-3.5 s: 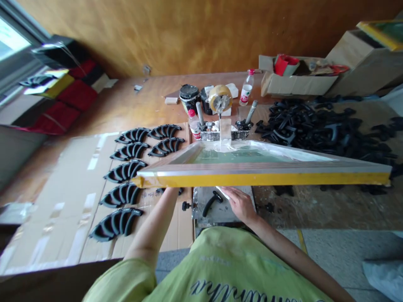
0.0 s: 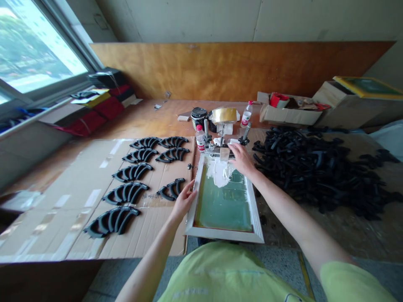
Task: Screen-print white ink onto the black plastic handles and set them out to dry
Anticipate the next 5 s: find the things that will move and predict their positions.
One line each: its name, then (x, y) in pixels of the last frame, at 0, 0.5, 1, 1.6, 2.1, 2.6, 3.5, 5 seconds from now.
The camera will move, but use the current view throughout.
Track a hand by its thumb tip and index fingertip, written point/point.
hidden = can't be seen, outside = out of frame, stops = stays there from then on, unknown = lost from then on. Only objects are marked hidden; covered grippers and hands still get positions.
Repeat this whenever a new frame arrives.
yellow-edged screen printing frame: (225, 197) (223, 196) (223, 197) (228, 178) (233, 156) (233, 156) (225, 194) (232, 160)
small wooden squeegee: (225, 154) (223, 171) (219, 176) (222, 145) stops
black plastic handle: hidden hidden hidden hidden (207, 189) (160, 198) stops
black plastic handle: hidden hidden hidden hidden hidden (260, 181) hidden (225, 179)
left hand: (197, 191)/(195, 183) (198, 192)/(196, 185) (198, 192)/(196, 185) (187, 164)/(194, 164) (209, 190)/(214, 197) (165, 198)/(166, 209) (189, 180)/(196, 179) (185, 155)/(192, 153)
right hand: (232, 159)/(229, 147) (228, 169)/(226, 169) (227, 179)/(223, 181) (247, 147)/(246, 142) (220, 196)/(218, 194) (260, 189)/(260, 185) (253, 167)/(248, 159) (248, 161)/(246, 159)

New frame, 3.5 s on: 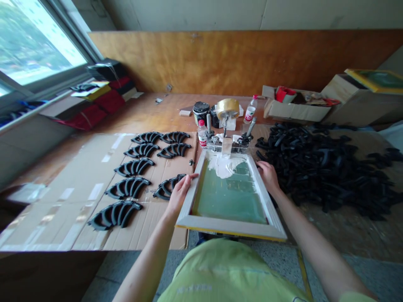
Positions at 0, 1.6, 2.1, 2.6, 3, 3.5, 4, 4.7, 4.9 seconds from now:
yellow-edged screen printing frame: (228, 191) (236, 157) (237, 152) (237, 152) (237, 152) (237, 148) (230, 187) (227, 193) (227, 193)
small wooden squeegee: (227, 147) (227, 147) (227, 147) (227, 147) (227, 147) (227, 147) (227, 147) (227, 177) (225, 178)
black plastic handle: hidden (228, 176) (197, 199) (157, 201) stops
black plastic handle: hidden hidden hidden (267, 182) (228, 176) (226, 176) hidden hidden hidden
left hand: (191, 176)/(197, 175) (187, 151)/(194, 148) (193, 195)/(202, 200) (163, 197)/(165, 207) (180, 152)/(188, 156) (184, 147)/(196, 150) (187, 173)/(196, 172) (198, 190)/(197, 185) (198, 190)/(197, 185)
right hand: (257, 164)/(252, 156) (251, 157)/(249, 155) (234, 192)/(230, 192) (262, 187)/(264, 181) (231, 178)/(230, 176) (231, 180)/(227, 177) unknown

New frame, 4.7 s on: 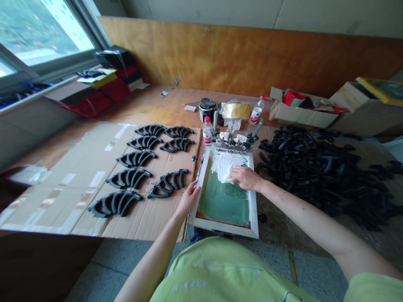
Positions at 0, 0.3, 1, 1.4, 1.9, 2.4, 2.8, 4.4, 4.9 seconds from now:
yellow-edged screen printing frame: (227, 191) (227, 192) (246, 150) stops
small wooden squeegee: (232, 175) (228, 176) (230, 136) stops
black plastic handle: hidden hidden (231, 177) (167, 194) (118, 210) (103, 196) (103, 196) (103, 196) (142, 188)
bunch of nested black handles: hidden hidden hidden (165, 184) (165, 184) (163, 180) (162, 179) (168, 158) (170, 159)
left hand: (200, 186)/(199, 181) (200, 186)/(199, 181) (190, 139)/(201, 140) (193, 187)/(202, 193) (151, 207)/(155, 215) (161, 192)/(158, 188) (162, 193)/(159, 189) (163, 163)/(160, 162) unknown
right hand: (234, 177)/(230, 179) (233, 177)/(227, 177) (245, 171)/(244, 168) (204, 193)/(202, 190) (174, 183)/(176, 179) (175, 182)/(177, 178) (167, 186)/(174, 178) (178, 165)/(178, 158) (258, 184)/(255, 182)

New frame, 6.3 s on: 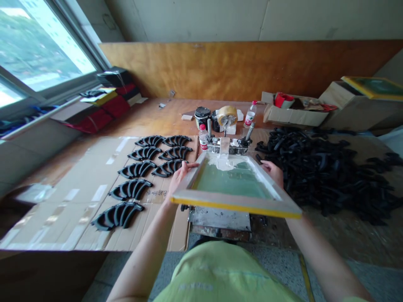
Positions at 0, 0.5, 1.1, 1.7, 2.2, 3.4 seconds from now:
yellow-edged screen printing frame: (230, 180) (224, 194) (224, 194) (225, 194) (233, 156) (229, 187)
small wooden squeegee: (224, 146) (225, 161) (227, 177) (224, 151) (229, 147) (229, 147)
left hand: (188, 163)/(199, 167) (199, 189)/(198, 183) (200, 189)/(198, 183) (193, 180)/(197, 177) (209, 172)/(213, 174) (187, 171)/(198, 172)
right hand: (259, 165)/(256, 160) (227, 163)/(225, 161) (230, 180)/(227, 182) (230, 156)/(227, 145) (229, 185)/(228, 181) (249, 175)/(244, 173)

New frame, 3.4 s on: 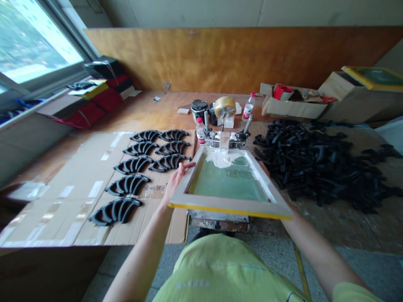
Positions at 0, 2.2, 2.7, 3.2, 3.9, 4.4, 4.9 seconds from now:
yellow-edged screen printing frame: (227, 180) (231, 147) (231, 147) (226, 184) (223, 187) (223, 189) (235, 152)
small wooden squeegee: (224, 141) (224, 141) (224, 141) (224, 141) (217, 169) (216, 151) (222, 136)
black plastic handle: hidden (275, 174) (230, 168) hidden hidden hidden (227, 172)
left hand: (184, 164)/(195, 165) (170, 188)/(172, 198) (180, 162)/(182, 167) (188, 169)/(195, 168) (197, 185)/(196, 180) (195, 182)/(194, 175) (188, 147)/(196, 147)
right hand: (247, 168)/(243, 166) (274, 179)/(274, 179) (236, 174)/(233, 173) unknown

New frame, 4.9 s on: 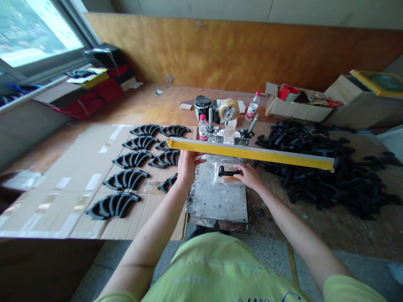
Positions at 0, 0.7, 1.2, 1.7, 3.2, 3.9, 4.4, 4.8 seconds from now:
yellow-edged screen printing frame: (239, 152) (240, 149) (240, 149) (227, 187) (240, 147) (236, 149) (236, 149) (232, 174)
black plastic handle: (229, 172) (159, 199) (160, 196) stops
black plastic handle: hidden hidden (230, 172) hidden (228, 172) (154, 207) (154, 204) (155, 200)
black plastic handle: hidden hidden hidden hidden hidden (287, 177) (232, 170) hidden
left hand: (192, 145)/(200, 145) (161, 196)/(167, 205) (176, 159)/(180, 161) (191, 171)/(196, 169) (185, 142)/(195, 141) (156, 201)/(166, 206) (180, 160)/(182, 164) (185, 157)/(195, 159)

